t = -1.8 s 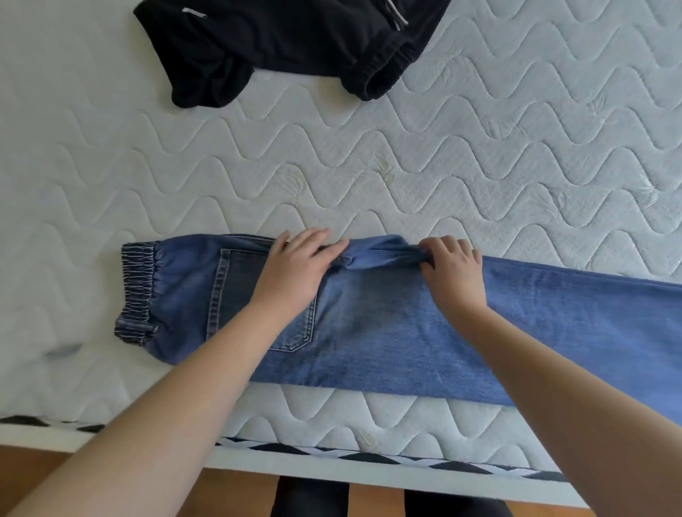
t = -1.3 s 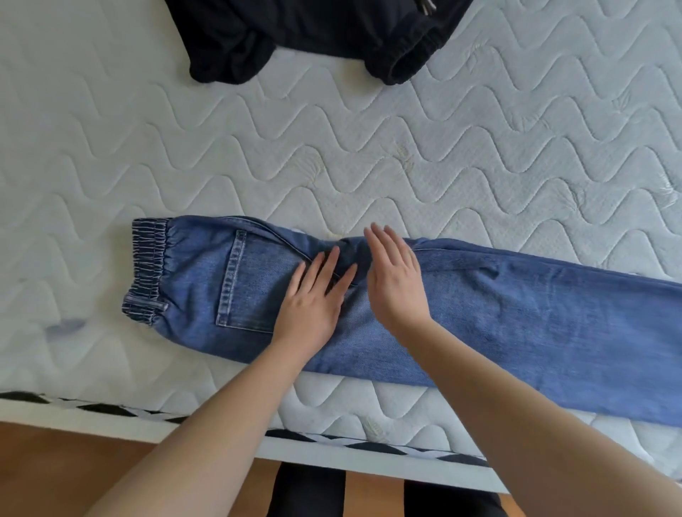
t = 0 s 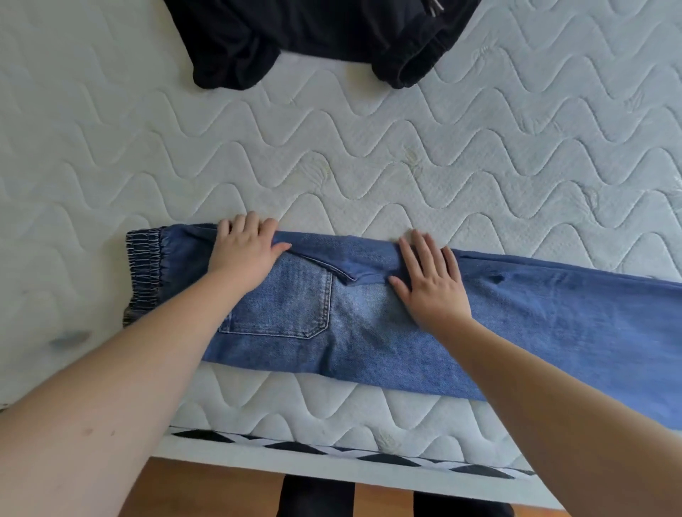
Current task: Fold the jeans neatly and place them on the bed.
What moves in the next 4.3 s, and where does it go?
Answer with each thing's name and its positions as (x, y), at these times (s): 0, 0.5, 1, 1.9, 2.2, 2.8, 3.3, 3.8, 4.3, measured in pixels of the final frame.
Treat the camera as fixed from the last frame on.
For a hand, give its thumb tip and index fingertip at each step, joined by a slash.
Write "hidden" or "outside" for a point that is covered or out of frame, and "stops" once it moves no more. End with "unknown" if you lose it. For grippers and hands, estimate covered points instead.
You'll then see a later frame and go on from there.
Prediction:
blue jeans: (416, 318) (415, 320) (447, 323) (472, 309) (495, 308) (474, 327) (415, 321) (345, 311) (343, 306)
left hand: (285, 244)/(265, 230) (359, 293)/(360, 254) (403, 289)/(398, 263) (635, 368)/(671, 327) (644, 379)/(681, 330) (627, 351)/(648, 323) (375, 278)/(365, 240) (325, 293)/(346, 271) (379, 305)/(349, 296)
right hand: (391, 275)/(406, 236) (397, 277)/(404, 243) (485, 295)/(501, 262) outside outside outside (535, 311)/(559, 270) (377, 304)/(386, 266) (409, 270)/(411, 235)

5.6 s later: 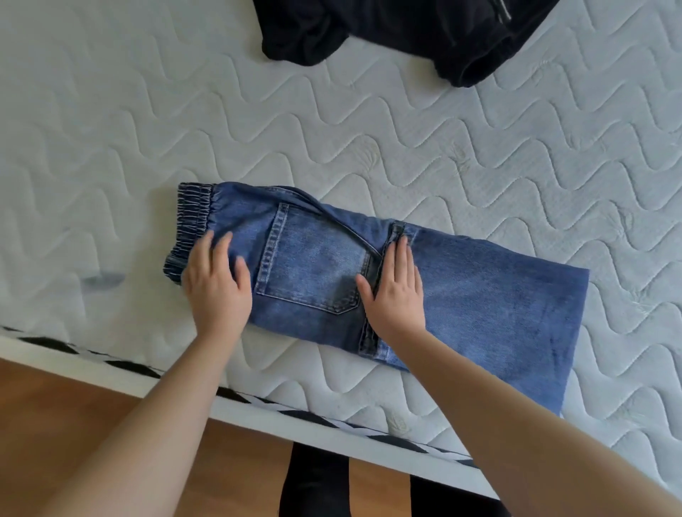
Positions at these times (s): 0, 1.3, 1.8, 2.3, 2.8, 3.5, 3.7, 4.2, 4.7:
blue jeans: (373, 290) (479, 319) (478, 312) (483, 318) (475, 314) (465, 313) (475, 312) (468, 313) (495, 337)
left hand: (236, 259)/(223, 237) (496, 341)/(504, 252) (515, 317)/(516, 284) (519, 265)/(493, 263) (513, 259)/(508, 249) (471, 289)/(487, 254) (463, 264)/(472, 226) (386, 249)/(381, 258) (424, 303)/(413, 283)
right hand: (360, 274)/(396, 242) (487, 278)/(467, 263) (533, 306)/(556, 288) (568, 308)/(567, 299) (555, 303)/(580, 270) (515, 291)/(535, 266) (534, 300)/(579, 278) (533, 315)/(564, 318) (564, 341)/(604, 326)

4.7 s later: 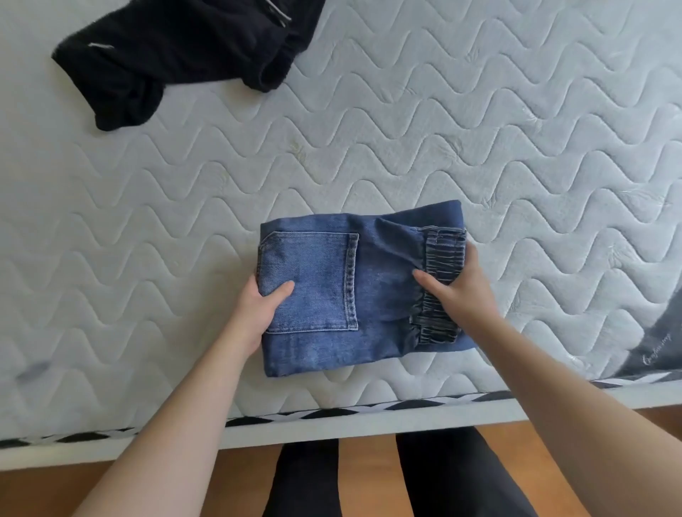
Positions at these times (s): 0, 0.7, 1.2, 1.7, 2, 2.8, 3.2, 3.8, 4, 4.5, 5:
blue jeans: (362, 290) (610, 474) hidden hidden hidden hidden hidden hidden hidden outside outside
left hand: (295, 285)/(284, 271) (379, 494)/(260, 290) unknown
right hand: (414, 271)/(447, 244) outside unknown

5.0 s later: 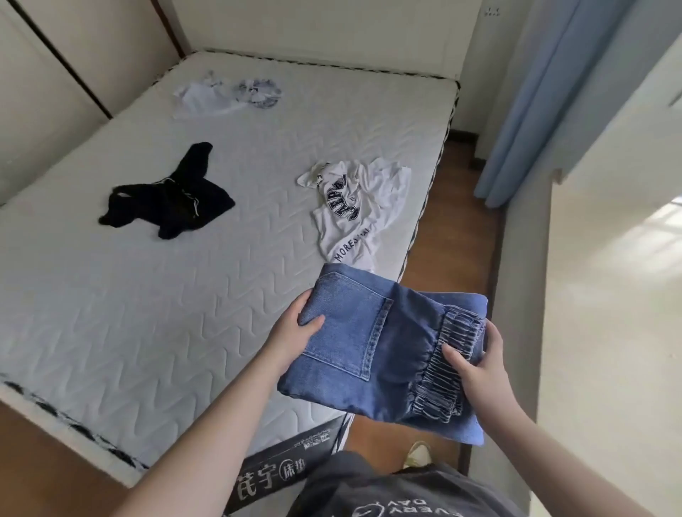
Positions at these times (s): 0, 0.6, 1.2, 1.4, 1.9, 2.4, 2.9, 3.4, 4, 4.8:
blue jeans: (389, 352) (321, 300) (308, 293) (313, 297) (317, 299) (308, 297) (308, 304) (310, 299) stops
left hand: (324, 319)/(318, 291) (279, 286)/(272, 268) (276, 281)/(267, 269) (281, 269)/(267, 273) (294, 266)/(287, 269) (281, 298)/(263, 291) (302, 303)/(284, 296) (338, 332)/(325, 319) (328, 288)/(322, 278) (442, 220)/(430, 207)
right hand: (441, 345)/(476, 318) (364, 302)/(371, 295) (347, 306)/(351, 302) (346, 292)/(370, 285) (353, 302)/(373, 290) (315, 279)/(311, 262) (307, 281)/(304, 264) (336, 305)/(334, 290) (359, 268)/(358, 251) (470, 216)/(463, 193)

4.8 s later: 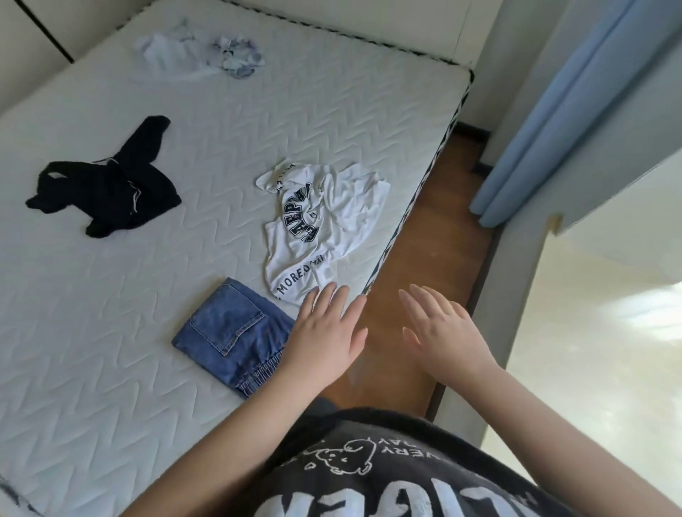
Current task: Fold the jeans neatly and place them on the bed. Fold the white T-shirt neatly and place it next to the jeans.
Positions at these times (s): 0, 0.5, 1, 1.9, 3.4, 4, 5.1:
white T-shirt with black lettering: (320, 224) (320, 224) (320, 224) (320, 224) (322, 156) (310, 147) (269, 49)
left hand: (362, 326)/(356, 296) (337, 266)/(337, 242) (338, 217)/(337, 203) (365, 207)/(350, 199) (345, 115)/(301, 119) (265, 49)/(266, 75) outside
right hand: (401, 324)/(402, 284) (396, 251)/(391, 218) (389, 193)/(382, 171) (377, 195)/(365, 192) (325, 115)/(317, 117) (306, 64)/(302, 74) outside

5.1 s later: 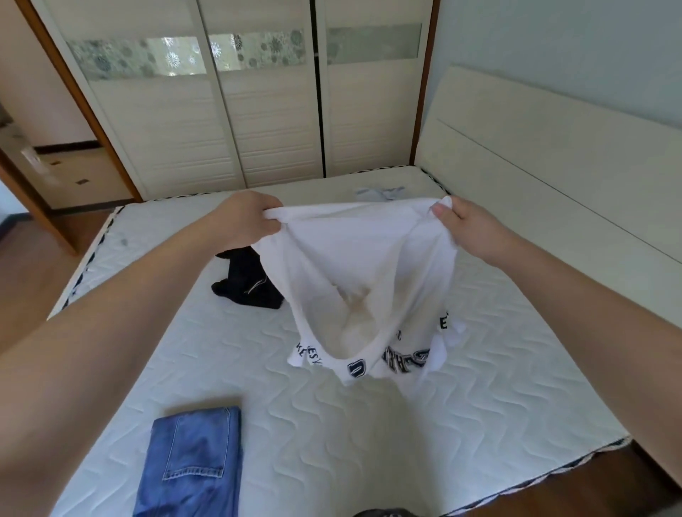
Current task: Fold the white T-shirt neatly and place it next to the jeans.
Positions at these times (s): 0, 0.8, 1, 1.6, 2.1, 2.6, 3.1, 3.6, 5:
white T-shirt with black lettering: (364, 293) (366, 342) (365, 352) (365, 373) (374, 373) (379, 405) (410, 417) (432, 432) (418, 364)
left hand: (272, 222)/(277, 226) (266, 304)/(276, 300) (250, 319)/(257, 319) (285, 374)/(307, 394) (353, 428)/(351, 436) (290, 381)/(283, 360) (273, 382)/(279, 373) (316, 396)/(329, 385) (302, 288)/(303, 290)
right hand: (433, 205)/(431, 223) (453, 285)/(458, 281) (466, 297)/(465, 296) (425, 312)/(412, 306) (415, 293)/(400, 289) (467, 329)/(469, 329) (584, 393)/(577, 385) (584, 415)/(575, 412) (532, 291)/(530, 294)

